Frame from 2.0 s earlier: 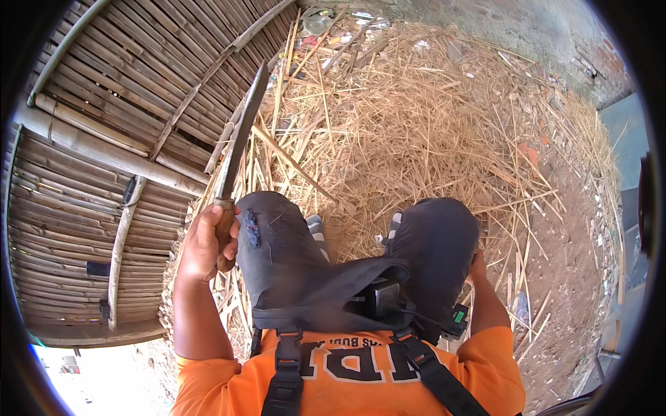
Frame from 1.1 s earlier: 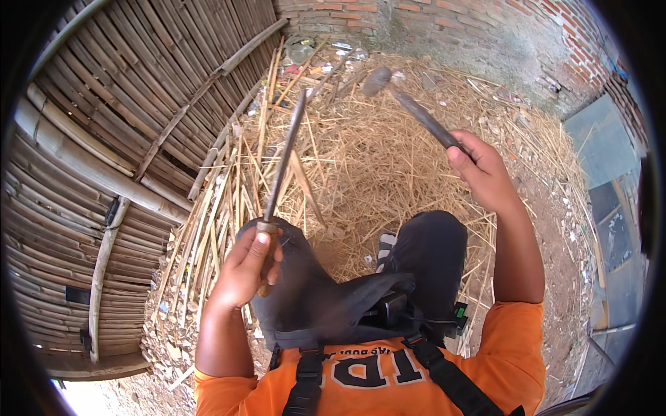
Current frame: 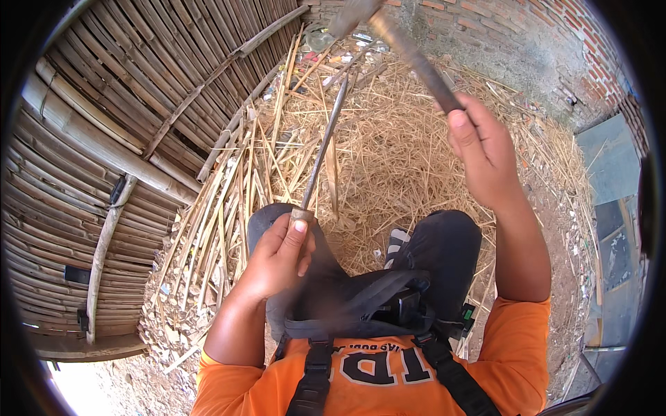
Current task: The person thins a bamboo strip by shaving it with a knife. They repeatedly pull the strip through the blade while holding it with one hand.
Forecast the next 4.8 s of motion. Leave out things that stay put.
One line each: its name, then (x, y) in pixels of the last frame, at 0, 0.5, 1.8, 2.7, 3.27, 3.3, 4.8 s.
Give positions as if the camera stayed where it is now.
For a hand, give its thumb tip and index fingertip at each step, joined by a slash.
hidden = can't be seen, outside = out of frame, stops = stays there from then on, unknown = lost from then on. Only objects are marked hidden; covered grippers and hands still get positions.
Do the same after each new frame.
long knife with wooden handle: (316, 172) (315, 170) (316, 178) (303, 183) (311, 185) (311, 186) (316, 197)
hammer with dark handle: (413, 57) (450, 51) (401, 93) (390, 120) (394, 106) (391, 117) (361, 154)
long bamboo strip: (333, 177) (330, 176) (328, 173) (319, 172) (323, 170) (324, 170) (318, 172)
left hand: (302, 218)/(315, 224) (300, 221)/(314, 225) (303, 224)/(312, 231) (289, 221)/(300, 231) (297, 223)/(306, 233) (297, 222)/(305, 233) (306, 230)/(311, 240)
right hand: (449, 115)/(438, 117) (470, 115)/(453, 107) (426, 141)/(415, 141) (414, 152)/(408, 155) (408, 154)/(403, 152) (406, 156)/(401, 154) (381, 178)/(383, 183)

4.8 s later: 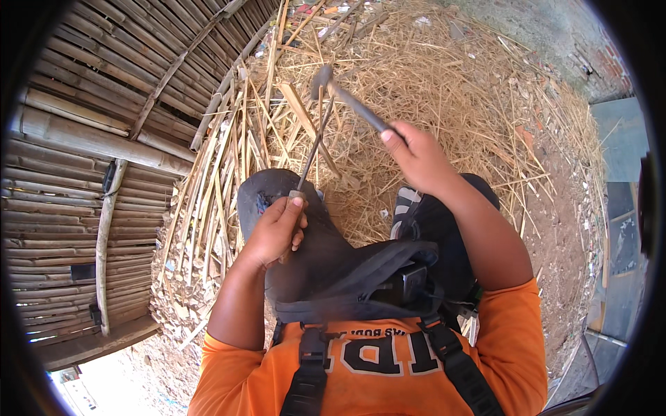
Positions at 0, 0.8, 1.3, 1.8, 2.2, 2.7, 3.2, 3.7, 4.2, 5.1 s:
long knife with wooden handle: (310, 159) (309, 159) (289, 141) (317, 124) (304, 136) (311, 105) (304, 121) (292, 124) (287, 141) (292, 139)
hammer with dark handle: (359, 107) (487, 141) hidden hidden hidden hidden hidden hidden hidden hidden
long bamboo strip: (310, 130) (306, 123) (273, 94) (287, 94) (266, 117) (270, 99) (281, 101) (271, 88) (266, 92) (277, 105)
left hand: (299, 198)/(307, 208) (300, 188)/(311, 200) (283, 177)/(303, 171) (330, 132)/(343, 133) (234, 125)/(210, 122) (207, 145)/(204, 136) (220, 183)/(217, 177) (221, 203)/(232, 195) (227, 208)/(242, 211) (240, 226)/(255, 240)
right hand: (384, 135)/(387, 141) (493, 156)/(492, 165) (495, 165)/(498, 168) (330, 146)/(331, 140) (337, 166)/(346, 164) (373, 148)/(378, 134) (367, 149)/(371, 135) (363, 157)/(360, 129) (357, 155)/(354, 138) (361, 148)/(359, 138)

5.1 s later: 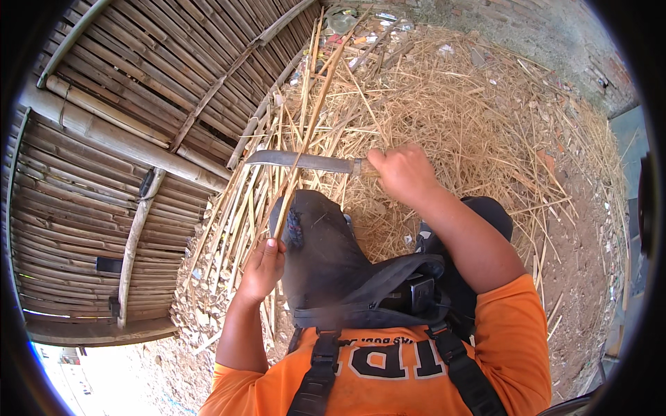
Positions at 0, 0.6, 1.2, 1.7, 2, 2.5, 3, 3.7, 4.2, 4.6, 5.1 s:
long knife with wooden handle: (323, 163) (318, 165) (323, 168) (325, 172) (324, 165) (334, 163) (345, 146) (346, 128) (353, 112) (347, 119) (362, 123)
long bamboo strip: (310, 132) (316, 151) (319, 159) (322, 166) (319, 171) (324, 175) (321, 175) (322, 150) (330, 126) (329, 152) (334, 165)
left hand: (271, 238)/(284, 253) (273, 250)/(286, 265) (275, 256)/(286, 269) (273, 262)/(284, 281) (273, 261)/(281, 282) (266, 272)/(278, 285) (257, 276)/(270, 291) (274, 263)/(276, 275) (270, 246)/(270, 254) (264, 257)/(264, 269) (258, 269)/(257, 279)
right hand: (384, 174)/(382, 165) (379, 174)/(378, 169) (380, 170)/(377, 166) (381, 165)/(378, 164) (374, 189)/(371, 182) (388, 167)/(384, 163) (395, 157)/(392, 155) (386, 156)/(395, 145) (408, 134)/(406, 129) (389, 153)/(391, 142) (415, 139)/(409, 131)

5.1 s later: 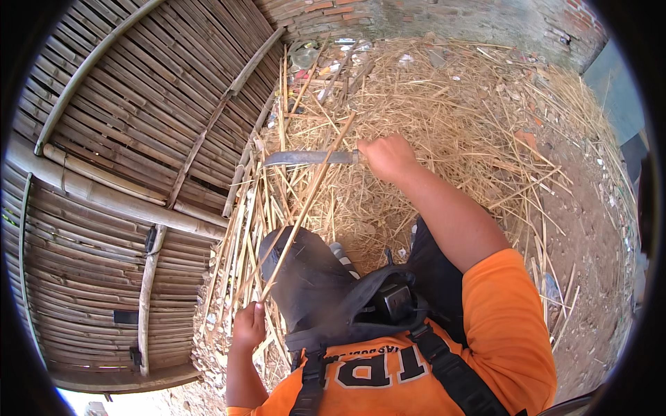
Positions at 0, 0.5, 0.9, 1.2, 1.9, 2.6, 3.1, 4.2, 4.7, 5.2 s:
long knife with wooden handle: (325, 157) (310, 186) (358, 121) (363, 98) (299, 182) (327, 112) (422, 91) (306, 172) (305, 170) (300, 189)
long bamboo strip: (310, 200) (303, 198) (265, 198) (282, 201) (304, 185) (298, 195) (279, 173) (293, 136) (299, 135) (294, 140)
thin bamboo sliver: hidden hidden (248, 363) (317, 312) (345, 295) (386, 259) hidden hidden hidden hidden
left hand: (259, 305)/(261, 315) (257, 307)/(262, 319) (245, 317)/(253, 329) (250, 307)/(256, 318) (271, 276)/(272, 291) (272, 277)/(270, 292) (277, 269)/(282, 286) (320, 240)/(302, 234) (321, 242)/(303, 239) (306, 253)/(288, 259)
right hand: (377, 159)/(370, 153) (354, 176)/(352, 174) (397, 150)/(393, 141) (375, 148)/(381, 142) (323, 223)/(319, 217) (338, 165)/(333, 161) (410, 109)/(423, 99) (346, 197)/(351, 181) (348, 175)/(353, 159) (346, 179)/(349, 172)

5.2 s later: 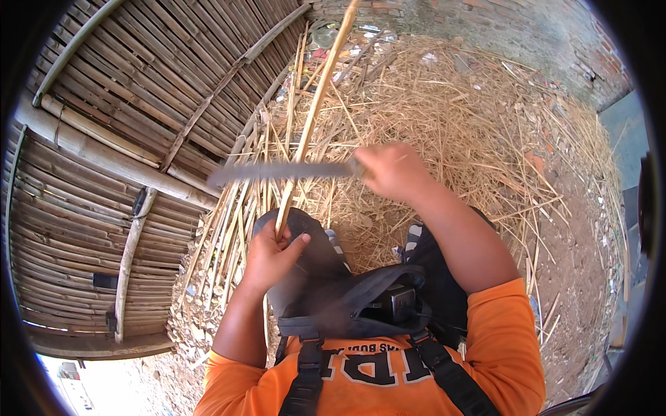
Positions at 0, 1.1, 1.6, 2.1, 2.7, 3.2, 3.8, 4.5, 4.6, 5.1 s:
long knife with wooden handle: (310, 170) (304, 207) (302, 213) (301, 217) (306, 209) (303, 220) (304, 227) (340, 135) (369, 88) (377, 80)
long bamboo strip: (312, 116) (330, 123) (321, 157) (322, 165) (322, 166) (337, 162) (320, 152) (315, 155) (316, 153) (308, 163)
left hand: (305, 238)/(285, 242) (297, 259)/(279, 262) (275, 282)/(261, 289) (264, 285)/(252, 293) (252, 279)/(244, 281) (267, 282)/(269, 295) (263, 280)/(266, 300) (262, 283)/(265, 300) (259, 285)/(263, 302) (254, 286)/(259, 303)
right hand: (361, 168)/(365, 160) (353, 177)/(353, 173) (359, 181)/(356, 178) (360, 186)/(354, 181) (365, 183)/(362, 181) (359, 198)/(356, 190) (359, 198)/(349, 194) (381, 155)/(383, 148) (400, 133)/(401, 127) (406, 126)/(407, 122)

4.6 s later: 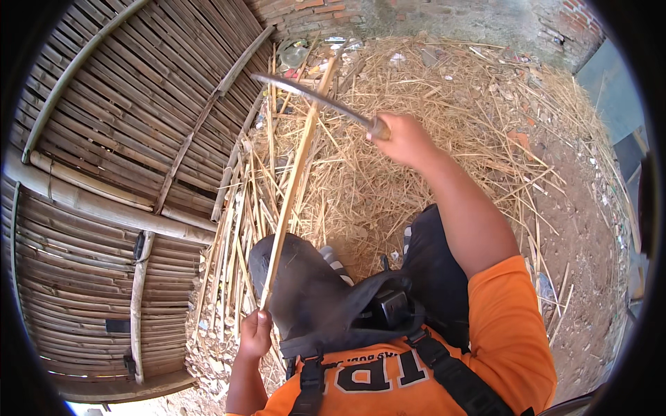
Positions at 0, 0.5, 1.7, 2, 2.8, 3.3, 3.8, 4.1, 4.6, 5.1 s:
long knife with wooden handle: (333, 105) (340, 95) (330, 106) (290, 238) (314, 142) (320, 116) (316, 115) (291, 247) (287, 225) (294, 196)
long bamboo strip: (296, 177) (289, 188) (305, 139) (294, 134) (298, 142) (297, 143) (286, 147) (308, 152) (291, 147) (295, 152)
left hand: (262, 311)/(270, 327) (258, 313)/(267, 329) (303, 268)/(291, 279) (301, 259)/(285, 269) (299, 268)/(281, 276) (297, 276)/(283, 281) (294, 283)/(284, 284) (303, 287)/(294, 287) (286, 287)/(277, 289) (289, 300)/(284, 294)
right hand: (371, 142)/(372, 137) (376, 135)/(377, 131) (366, 149)/(368, 144) (347, 211)/(344, 205) (359, 165)/(356, 160) (363, 152)/(369, 144) (363, 146)/(366, 139) (339, 209)/(340, 204) (338, 204)/(338, 197) (346, 193)/(345, 187)

